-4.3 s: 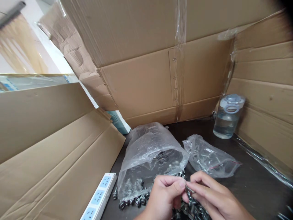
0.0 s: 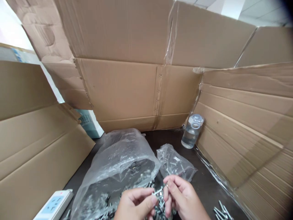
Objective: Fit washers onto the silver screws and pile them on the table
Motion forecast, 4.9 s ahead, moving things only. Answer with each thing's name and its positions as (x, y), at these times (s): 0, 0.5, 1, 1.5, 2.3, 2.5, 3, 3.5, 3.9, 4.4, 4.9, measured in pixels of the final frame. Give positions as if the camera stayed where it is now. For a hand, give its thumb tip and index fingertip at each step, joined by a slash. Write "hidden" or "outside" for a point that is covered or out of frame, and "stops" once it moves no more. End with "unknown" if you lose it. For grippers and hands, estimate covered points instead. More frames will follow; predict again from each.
small metal washer: (166, 185) (167, 188) (167, 191) (166, 192) (165, 193) (162, 195) hidden hidden hidden hidden hidden
left hand: (161, 197)/(160, 199) (160, 198)/(159, 193) (161, 201)/(160, 194) (161, 200)/(160, 195) (160, 199)/(160, 196) (161, 199)/(161, 198) (158, 200)/(162, 194) (162, 201)/(164, 204) (157, 202)/(162, 198) (157, 198)/(160, 192) (158, 198)/(161, 195)
right hand: (167, 179)/(162, 185) (171, 187)/(165, 184) (168, 190)/(164, 187) (167, 194)/(162, 188) (166, 193)/(160, 190) (166, 194)/(161, 191) (164, 191)/(161, 195) (166, 194)/(162, 192) (165, 191)/(162, 194) (165, 193)/(162, 191) (167, 194)/(161, 192)

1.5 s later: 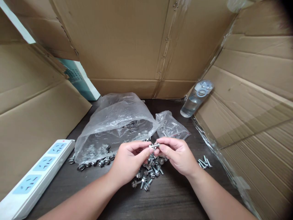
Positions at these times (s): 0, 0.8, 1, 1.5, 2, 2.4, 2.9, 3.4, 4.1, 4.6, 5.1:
left hand: (154, 150)/(154, 147) (153, 149)/(154, 148) (154, 149)/(154, 149) (151, 150)/(155, 146) (155, 151)/(157, 153) (151, 151)/(155, 149) (150, 148)/(153, 145) (151, 149)/(154, 147) (152, 151)/(157, 148) (151, 151)/(156, 148) (151, 149)/(154, 147)
right hand: (160, 146)/(156, 142) (159, 146)/(154, 144) (159, 146)/(154, 144) (157, 144)/(154, 147) (159, 146)/(155, 145) (158, 144)/(155, 147) (159, 145)/(156, 144) (160, 146)/(155, 145) (159, 144)/(155, 145) (159, 147)/(155, 148) (160, 148)/(155, 139)

